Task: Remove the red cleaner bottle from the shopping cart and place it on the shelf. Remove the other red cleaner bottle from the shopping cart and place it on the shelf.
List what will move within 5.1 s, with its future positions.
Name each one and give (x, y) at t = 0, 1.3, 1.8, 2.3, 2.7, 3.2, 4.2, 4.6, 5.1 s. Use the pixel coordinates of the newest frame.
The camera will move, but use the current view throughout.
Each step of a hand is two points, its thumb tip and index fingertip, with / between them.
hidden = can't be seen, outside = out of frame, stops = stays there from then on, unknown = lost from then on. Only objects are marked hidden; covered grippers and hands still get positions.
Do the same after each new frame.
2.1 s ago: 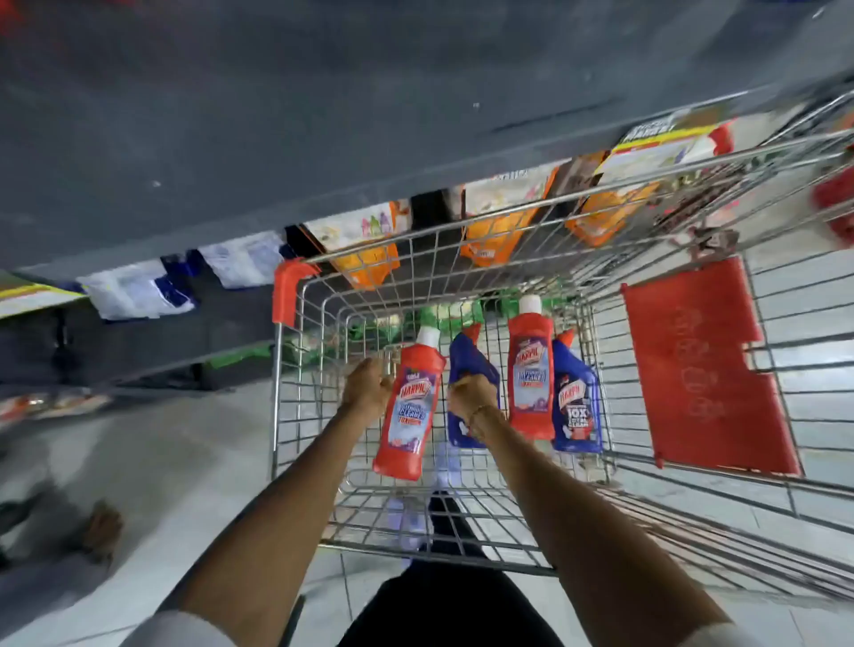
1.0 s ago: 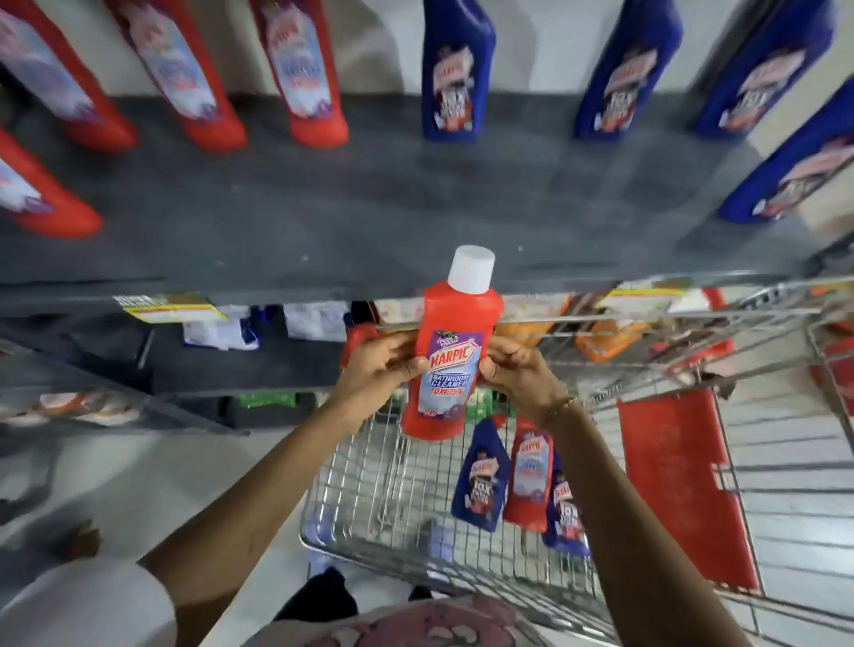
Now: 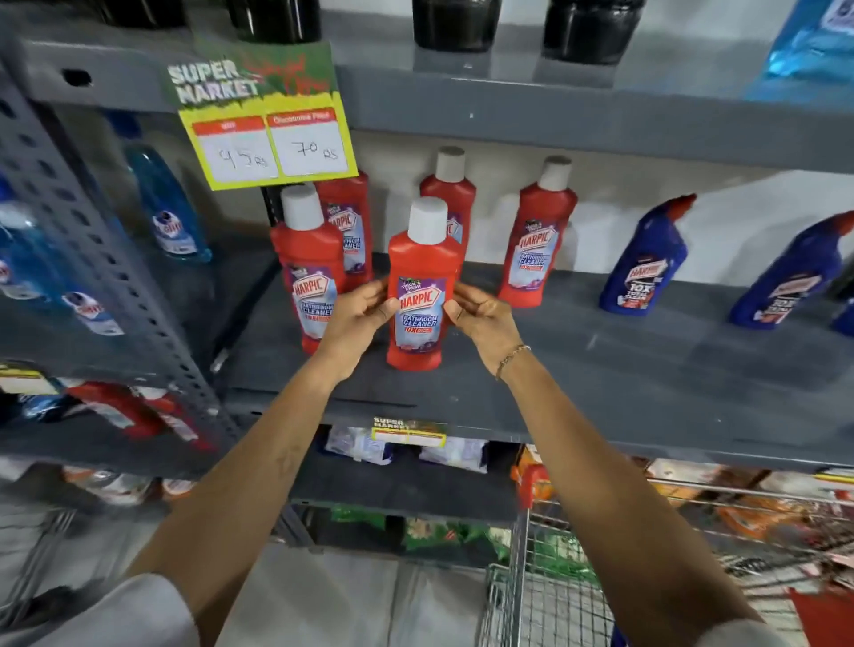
red cleaner bottle with white cap: outside outside (701, 645) outside (770, 644) (751, 445) (510, 302) (498, 309) (498, 309)
left hand: (396, 306)/(400, 286) (740, 610)/(720, 631) (710, 592)/(675, 596) (707, 607)/(651, 591) (787, 598)/(758, 575) (771, 404)/(760, 386) (520, 278)/(510, 257) (590, 403)/(588, 401) (666, 612)/(642, 609)
right hand: (446, 311)/(447, 290) outside outside outside outside (727, 550)/(692, 493) (499, 380)/(506, 339) (581, 432)/(589, 436) outside

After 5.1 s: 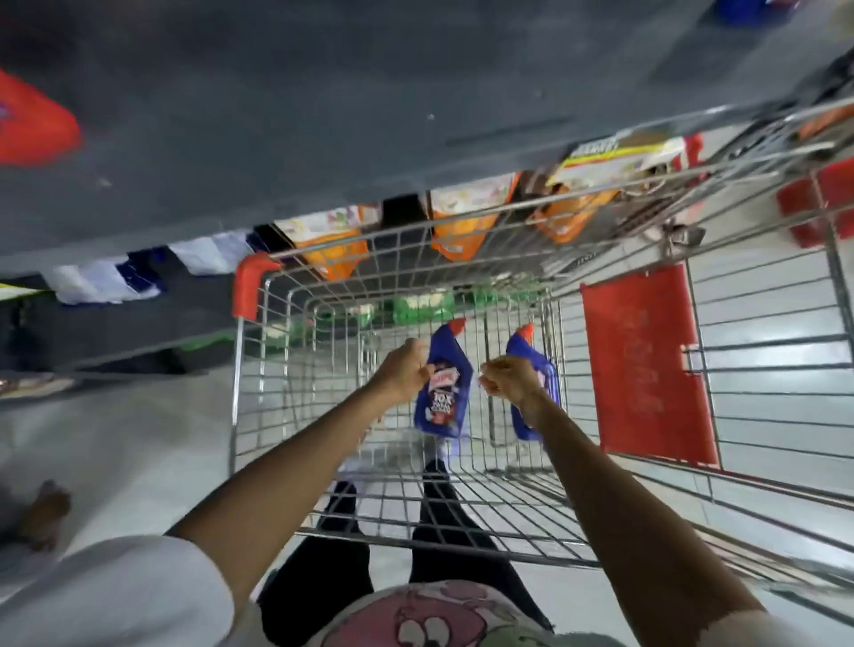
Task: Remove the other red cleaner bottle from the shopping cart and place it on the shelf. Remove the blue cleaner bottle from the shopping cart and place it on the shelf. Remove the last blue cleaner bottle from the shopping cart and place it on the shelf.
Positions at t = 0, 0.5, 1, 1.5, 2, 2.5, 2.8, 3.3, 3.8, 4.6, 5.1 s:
blue cleaner bottle with red cap: (444, 382) (446, 386) (455, 337) (375, 152) outside outside stops
blue cleaner bottle with red cap: (532, 383) (532, 383) (532, 383) (532, 383) (532, 383) (532, 383) (532, 383) (533, 387) (528, 389) (492, 274) outside
left hand: (438, 360)/(425, 361) (438, 381)/(429, 386) (434, 349)/(428, 330) (326, 192)/(322, 138) outside (145, 57)/(123, 31) (444, 280)/(447, 279) (521, 395)/(526, 398) (520, 390)/(521, 396) (459, 312)/(464, 299) outside
right hand: (484, 375)/(487, 380) (468, 394)/(466, 397) (485, 353)/(487, 339) (409, 195)/(410, 139) (306, 6)/outside (318, 47)/outside (510, 298)/(508, 294) (560, 402)/(560, 400) (559, 397)/(559, 401) (532, 312)/(521, 296) (539, 6)/outside

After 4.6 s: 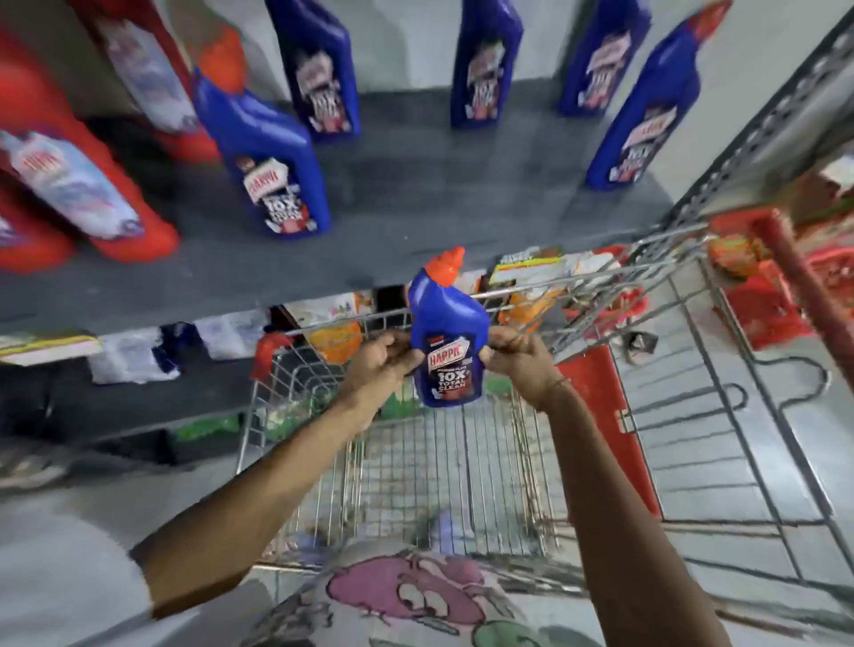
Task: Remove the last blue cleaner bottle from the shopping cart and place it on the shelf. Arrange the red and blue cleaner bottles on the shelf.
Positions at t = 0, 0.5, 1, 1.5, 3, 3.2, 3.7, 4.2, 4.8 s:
blue cleaner bottle with red cap: (267, 153) (267, 153) (267, 153) (261, 145) (313, 146) (315, 146) (315, 146) (320, 142) (326, 142)
blue cleaner bottle with red cap: (447, 335) (414, 129) (433, 118) (434, 117) (517, 123) (516, 123) (517, 123) (517, 122) (523, 125)
left hand: (418, 358)/(420, 346) (382, 165)/(384, 154) (401, 150)/(400, 141) (318, 185)/(276, 187) (341, 214)/(303, 175) (341, 213)/(305, 175) (341, 211)/(304, 173) (344, 207)/(308, 172) (197, 220)/(204, 219)
right hand: (474, 359)/(464, 345) (455, 170)/(447, 137) (461, 158)/(457, 135) (452, 202)/(459, 156) (504, 199)/(512, 159) (505, 199)/(513, 159) (512, 207)/(520, 166) (514, 209)/(524, 167) (374, 218)/(366, 212)

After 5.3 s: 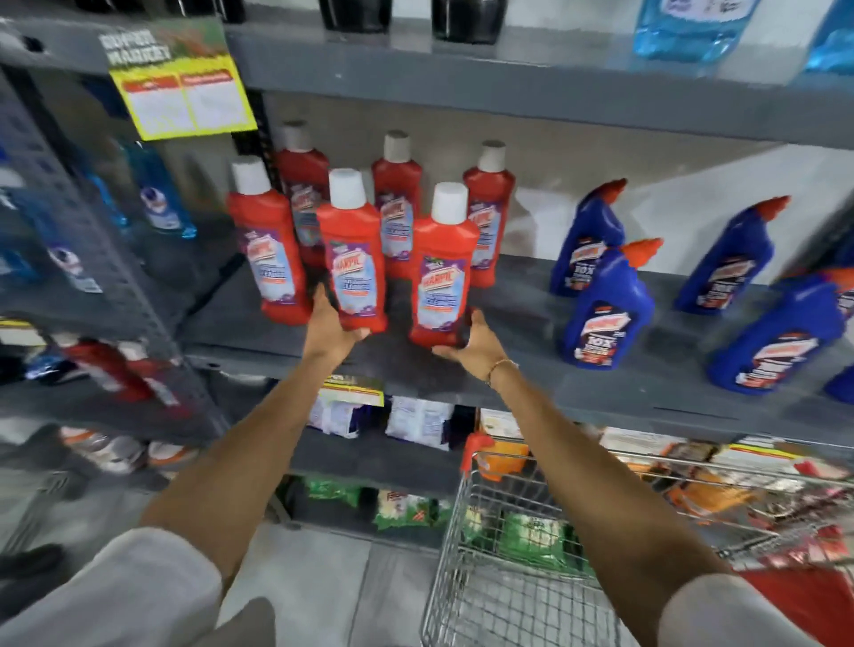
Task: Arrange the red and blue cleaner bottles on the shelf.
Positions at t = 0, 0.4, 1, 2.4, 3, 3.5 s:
red cleaner bottle with white cap: (354, 257) (355, 258) (376, 262) stops
red cleaner bottle with white cap: (442, 273) (453, 271) (470, 272) stops
left hand: (367, 333)/(326, 291) (365, 329)/(346, 293) (383, 331)/(364, 298) (433, 371)/(417, 358) (521, 399)/(493, 368) (521, 398)/(500, 359)
right hand: (430, 354)/(458, 316) (439, 347)/(451, 323) (451, 349)/(465, 323) (564, 357)/(564, 360) (601, 364)/(615, 349) (603, 359)/(614, 346)

